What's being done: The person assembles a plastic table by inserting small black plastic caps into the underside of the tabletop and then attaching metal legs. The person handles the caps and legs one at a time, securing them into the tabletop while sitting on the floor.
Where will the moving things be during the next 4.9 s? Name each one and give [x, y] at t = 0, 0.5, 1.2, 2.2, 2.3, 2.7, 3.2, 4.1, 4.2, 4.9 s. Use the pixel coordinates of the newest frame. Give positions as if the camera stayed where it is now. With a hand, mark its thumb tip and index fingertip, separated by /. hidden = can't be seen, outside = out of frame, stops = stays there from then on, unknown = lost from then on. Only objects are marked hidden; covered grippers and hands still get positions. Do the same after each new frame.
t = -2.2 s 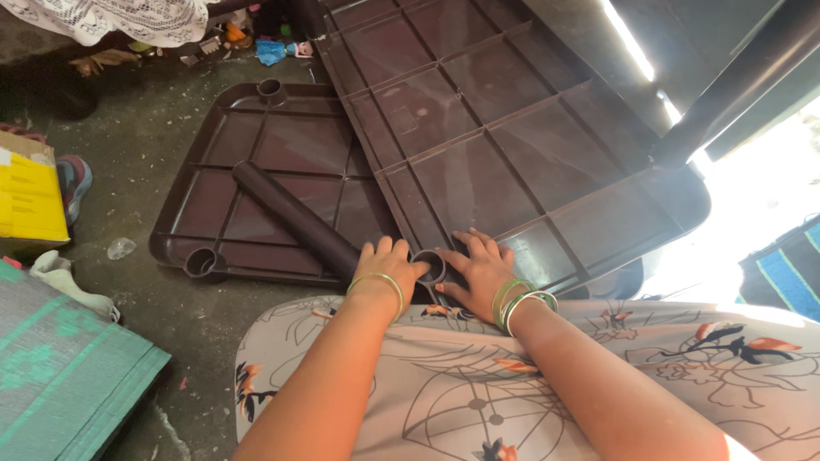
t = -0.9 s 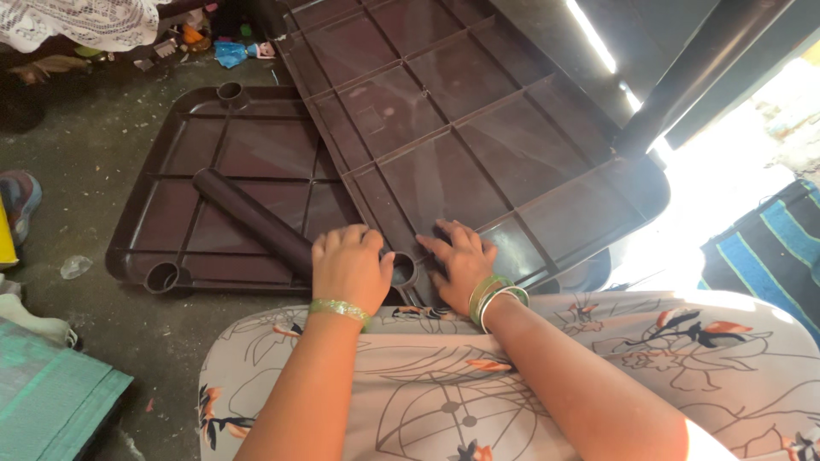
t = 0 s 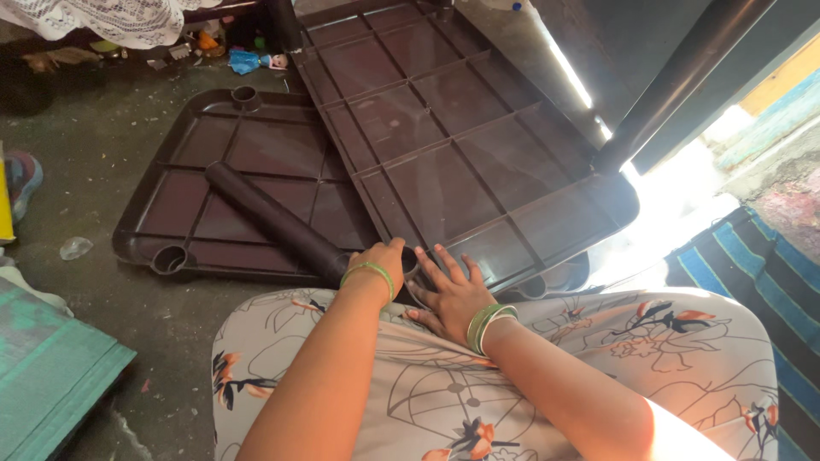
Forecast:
large brown plastic tabletop: [445, 138] [445, 138] [445, 138] [450, 142] [452, 140] [451, 125] [404, 147] [396, 138] [391, 134] [422, 111]
dark brown tubular table leg: [676, 77] [676, 77] [676, 77] [779, 7] outside outside [657, 88] [619, 100] [623, 96] outside
left hand: [390, 270]/[397, 248] [388, 264]/[397, 248] [416, 269]/[404, 245] [417, 265]/[402, 236] [413, 253]/[398, 223] [386, 228]/[375, 191] [278, 246]/[251, 224] [519, 213]/[505, 160] [569, 185]/[545, 118] [611, 139]/[611, 121]
right hand: [410, 317]/[411, 287] [419, 326]/[433, 315] [540, 236]/[554, 235] [557, 212]/[605, 185] [565, 213]/[619, 174] [576, 195]/[634, 171] [553, 225]/[588, 193] [506, 231]/[548, 197] [503, 233]/[540, 203] [513, 216]/[517, 195]

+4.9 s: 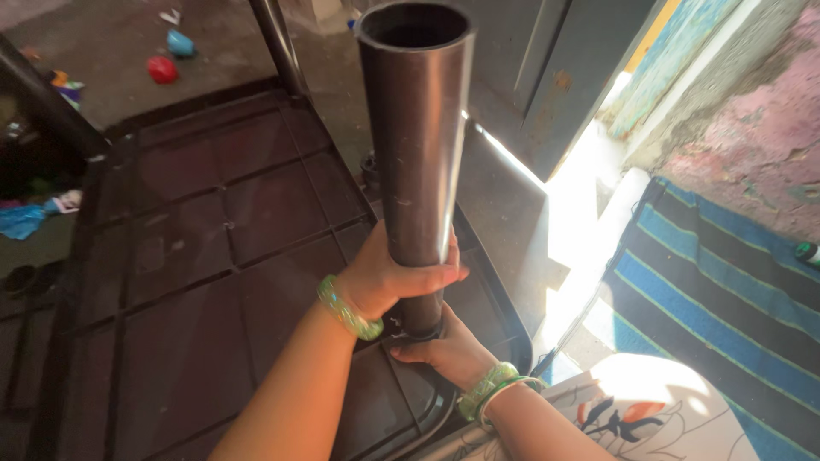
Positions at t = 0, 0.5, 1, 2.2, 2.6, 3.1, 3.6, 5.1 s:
large brown plastic tabletop: [234, 271] [240, 260] [245, 290] [248, 286] [262, 284] [256, 297] [235, 306] outside
dark brown tubular table leg: [416, 186] [439, 185] [387, 202] [383, 228] [372, 219] [378, 220] [367, 240] [227, 346]
left hand: [449, 277]/[448, 233] [476, 254]/[449, 214] [451, 253]/[366, 235] [375, 293]/[394, 276] [409, 315]/[411, 288] [385, 301]/[394, 295] [438, 348]/[432, 326] outside/[222, 393]
right hand: [398, 352]/[401, 305] [399, 349]/[410, 309] [390, 345]/[409, 306] [387, 342]/[413, 299] [385, 349]/[410, 303] [383, 334]/[399, 307] [378, 334]/[385, 304] outside/[143, 412]

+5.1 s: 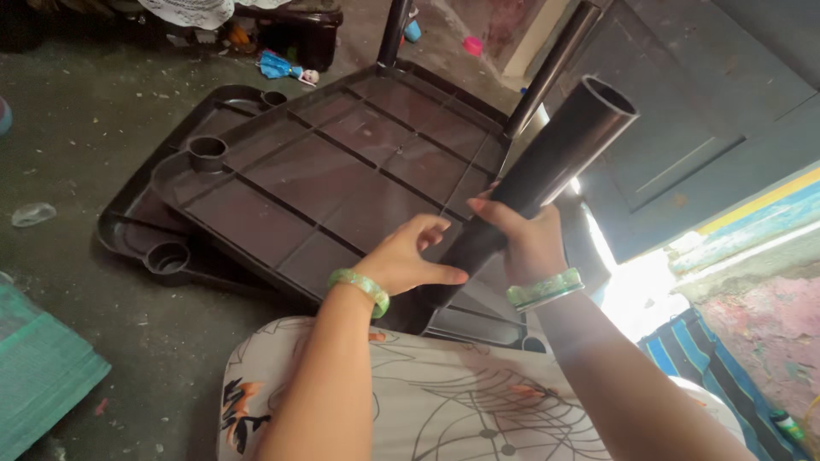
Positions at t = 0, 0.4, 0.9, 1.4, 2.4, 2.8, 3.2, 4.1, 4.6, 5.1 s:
large brown plastic tabletop: [346, 190] [361, 170] [362, 175] [374, 174] [385, 169] [387, 172] [390, 164] [385, 169] [386, 172] [375, 163]
dark brown tubular table leg: [519, 199] [533, 195] [531, 183] [523, 198] [519, 182] [501, 197] [509, 198] [487, 185] [503, 201] [511, 170]
left hand: [458, 285]/[443, 230] [512, 267]/[521, 235] [519, 249]/[499, 218] [510, 252]/[485, 227] [457, 182]/[474, 217] [452, 197]/[470, 218] [477, 225]/[489, 237] [428, 211]/[438, 225] [476, 218]/[488, 221] [449, 193]/[452, 212]
right hand: [485, 210]/[491, 194] [509, 169]/[531, 163] [510, 184]/[526, 145] [494, 172]/[528, 168] [510, 189]/[513, 146] [484, 176]/[517, 180] [493, 158]/[531, 167] [485, 187]/[495, 155] [502, 152]/[539, 159] [502, 168]/[510, 134]

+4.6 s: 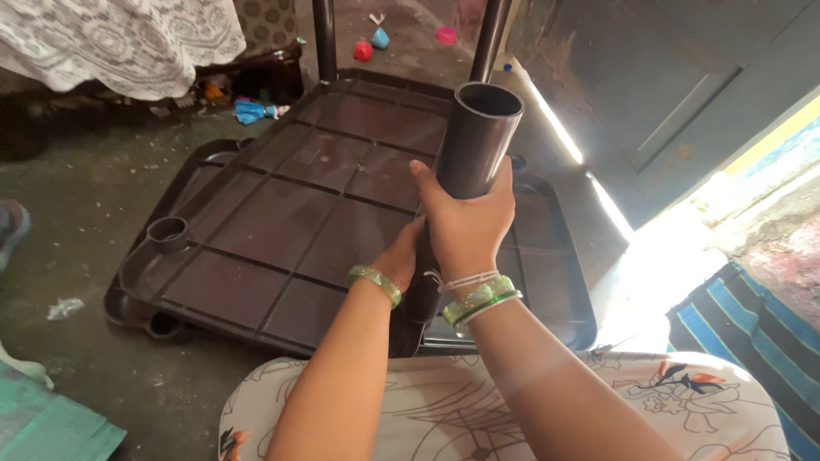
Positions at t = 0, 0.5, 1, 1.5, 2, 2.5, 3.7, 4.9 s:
large brown plastic tabletop: [327, 207] [311, 203] [334, 200] [323, 196] [335, 196] [342, 202] [387, 188] [348, 168]
dark brown tubular table leg: [455, 205] [453, 173] [442, 207] [461, 210] [460, 199] [451, 218] [452, 216] [486, 201]
left hand: [442, 223]/[460, 221] [402, 208]/[419, 222] [423, 214]/[442, 232] [437, 212]/[457, 230] [411, 217]/[432, 232] [421, 237]/[441, 229] [432, 185]/[443, 176] [523, 211]/[505, 178]
right hand: [417, 167]/[464, 162] [423, 183]/[427, 143] [409, 194]/[457, 173] [433, 187]/[450, 174] [431, 195]/[440, 162] [414, 220]/[453, 206] [424, 278]/[443, 250] [401, 283]/[413, 246]

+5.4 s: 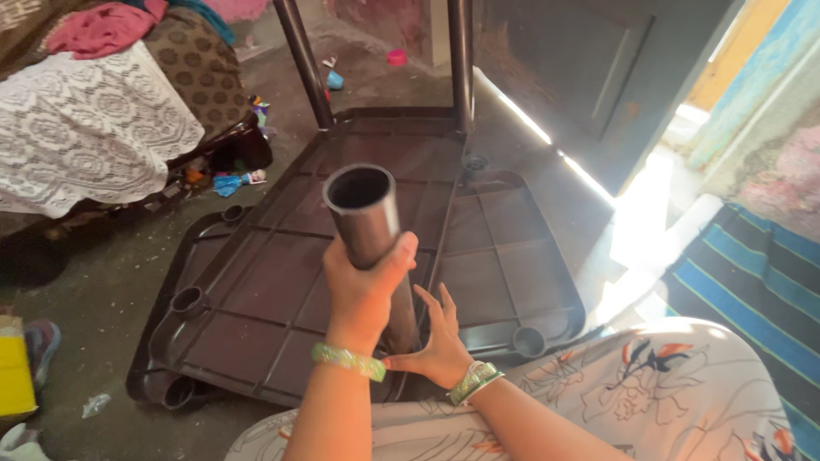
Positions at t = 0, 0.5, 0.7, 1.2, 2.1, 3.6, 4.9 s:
large brown plastic tabletop: [331, 243] [355, 229] [360, 222] [373, 218] [347, 239] [279, 271] [299, 251]
dark brown tubular table leg: [381, 266] [384, 257] [388, 250] [405, 234] [406, 220] [416, 256] [441, 257]
left hand: [408, 240]/[392, 229] [412, 267]/[378, 211] [416, 309]/[453, 285] [404, 251]/[418, 228] [404, 238]/[404, 223] [375, 264]/[399, 264] [422, 236]/[450, 237]
right hand: [385, 368]/[419, 286] [400, 362]/[425, 289] [407, 358]/[428, 282] [406, 338]/[426, 285] [417, 328]/[434, 287] [390, 257]/[429, 216] [385, 246]/[413, 230]

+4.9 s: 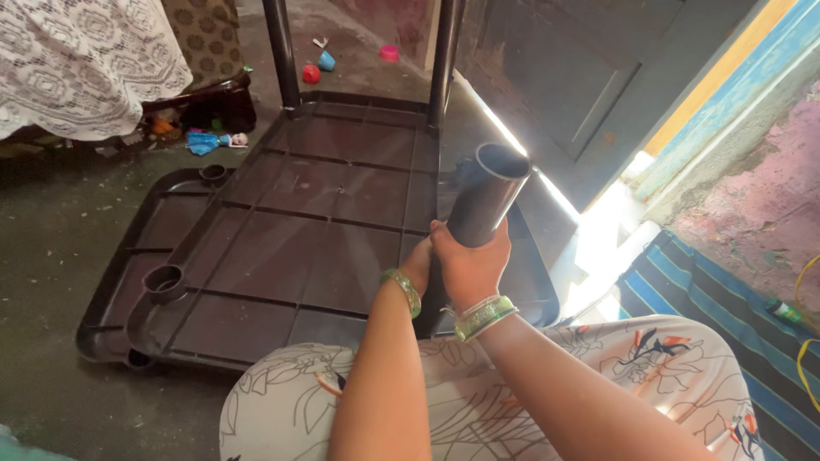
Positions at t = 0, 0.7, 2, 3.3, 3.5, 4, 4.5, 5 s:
large brown plastic tabletop: [327, 224] [322, 217] [338, 210] [339, 211] [334, 209] [344, 209] [340, 210] [337, 209]
dark brown tubular table leg: [466, 243] [442, 217] [432, 239] [423, 230] [426, 234] [427, 230] [425, 230] [422, 237]
left hand: [439, 225]/[461, 229] [393, 227]/[425, 230] [394, 243]/[417, 244] [415, 235]/[429, 232] [409, 229]/[433, 228] [390, 238]/[410, 242] [396, 232]/[426, 238] [386, 236]/[411, 244]
right hand: [436, 223]/[461, 212] [422, 233]/[425, 211] [407, 232]/[420, 209] [389, 194]/[442, 170] [402, 189]/[440, 166] [417, 217]/[410, 174] [403, 210]/[426, 190] [401, 228]/[413, 197]

